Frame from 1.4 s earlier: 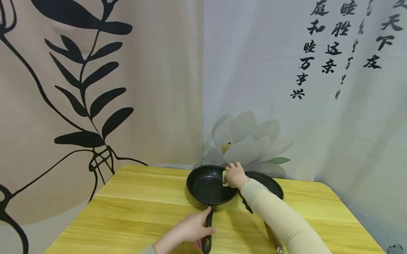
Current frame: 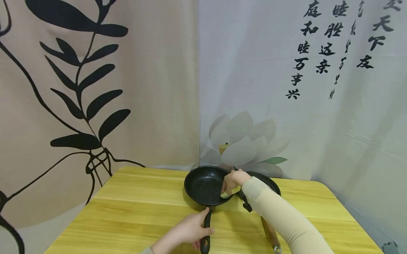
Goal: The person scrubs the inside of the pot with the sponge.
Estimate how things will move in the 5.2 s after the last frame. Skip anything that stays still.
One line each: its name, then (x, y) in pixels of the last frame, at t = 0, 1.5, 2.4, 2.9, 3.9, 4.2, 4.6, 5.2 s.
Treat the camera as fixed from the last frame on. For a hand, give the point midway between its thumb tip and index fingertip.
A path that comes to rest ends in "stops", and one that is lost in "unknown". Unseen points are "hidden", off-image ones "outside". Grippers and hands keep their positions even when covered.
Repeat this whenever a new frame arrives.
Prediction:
yellow sponge: (226, 193) (225, 195) (221, 196) (216, 196) (205, 197) (202, 194) (202, 192) (200, 190)
right hand: (223, 193) (220, 195) (210, 197) (206, 197) (195, 196) stops

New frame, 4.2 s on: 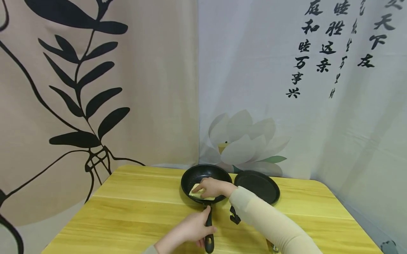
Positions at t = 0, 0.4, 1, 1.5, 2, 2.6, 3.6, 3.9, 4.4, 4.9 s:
yellow sponge: (202, 193) (201, 191) (200, 189) (201, 189) (200, 188) (201, 184) (210, 183) (213, 185) (213, 188) (210, 190)
right hand: (192, 195) (194, 195) (192, 193) (193, 194) (193, 192) (193, 187) (202, 184) (204, 186) (204, 190) (201, 193)

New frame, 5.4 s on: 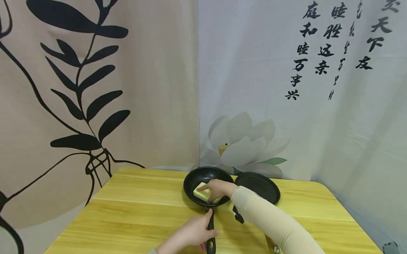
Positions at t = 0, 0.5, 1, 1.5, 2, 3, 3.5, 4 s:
yellow sponge: (206, 193) (206, 188) (212, 180) (220, 175) (233, 171) (270, 172) (287, 179) (295, 186)
right hand: (198, 197) (200, 190) (207, 181) (214, 175) (227, 169) (264, 169) (281, 176) (287, 183)

